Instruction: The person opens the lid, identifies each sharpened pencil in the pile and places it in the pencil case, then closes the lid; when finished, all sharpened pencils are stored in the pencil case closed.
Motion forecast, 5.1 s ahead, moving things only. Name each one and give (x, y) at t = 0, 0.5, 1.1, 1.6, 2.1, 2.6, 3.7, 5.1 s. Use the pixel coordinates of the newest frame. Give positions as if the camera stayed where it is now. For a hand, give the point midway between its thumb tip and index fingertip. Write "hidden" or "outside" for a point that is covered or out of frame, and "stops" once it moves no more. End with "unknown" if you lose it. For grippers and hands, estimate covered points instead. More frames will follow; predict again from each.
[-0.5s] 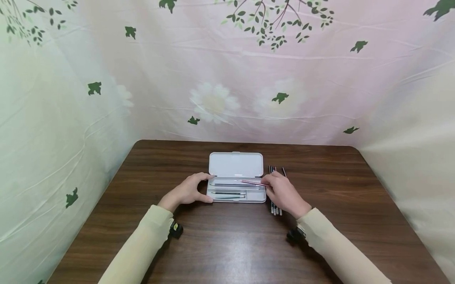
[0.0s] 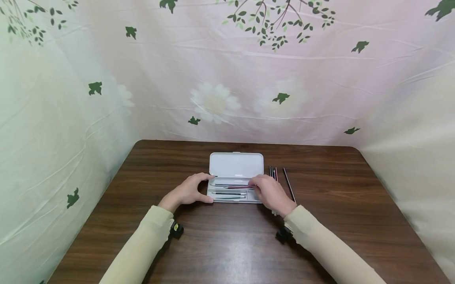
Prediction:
red sharpened pencil: (247, 187) (237, 186) stops
dark blue sharpened pencil: (274, 180) (274, 180) (274, 180) (274, 180) (274, 180) (277, 191) (282, 189) (259, 183)
right hand: (255, 188) (242, 187) (251, 185) (274, 188) (279, 190) (280, 189) (286, 186) (263, 183)

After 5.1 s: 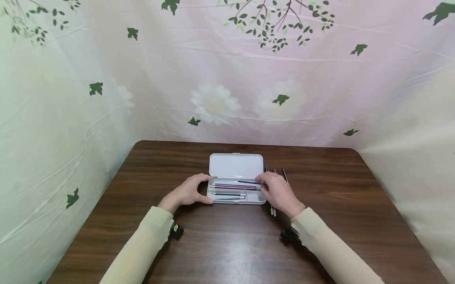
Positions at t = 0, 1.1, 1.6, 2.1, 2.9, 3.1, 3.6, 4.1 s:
white pencil case with hinged lid: (236, 179) (236, 179) (236, 179) (237, 179) (237, 183) (236, 188) (236, 189) hidden
dark blue sharpened pencil: (259, 184) (237, 183) (236, 184) (236, 184) (236, 184) (236, 184) hidden hidden
right hand: (262, 184) (245, 181) (263, 176) (265, 171) (266, 173) (266, 179) (265, 191) unknown

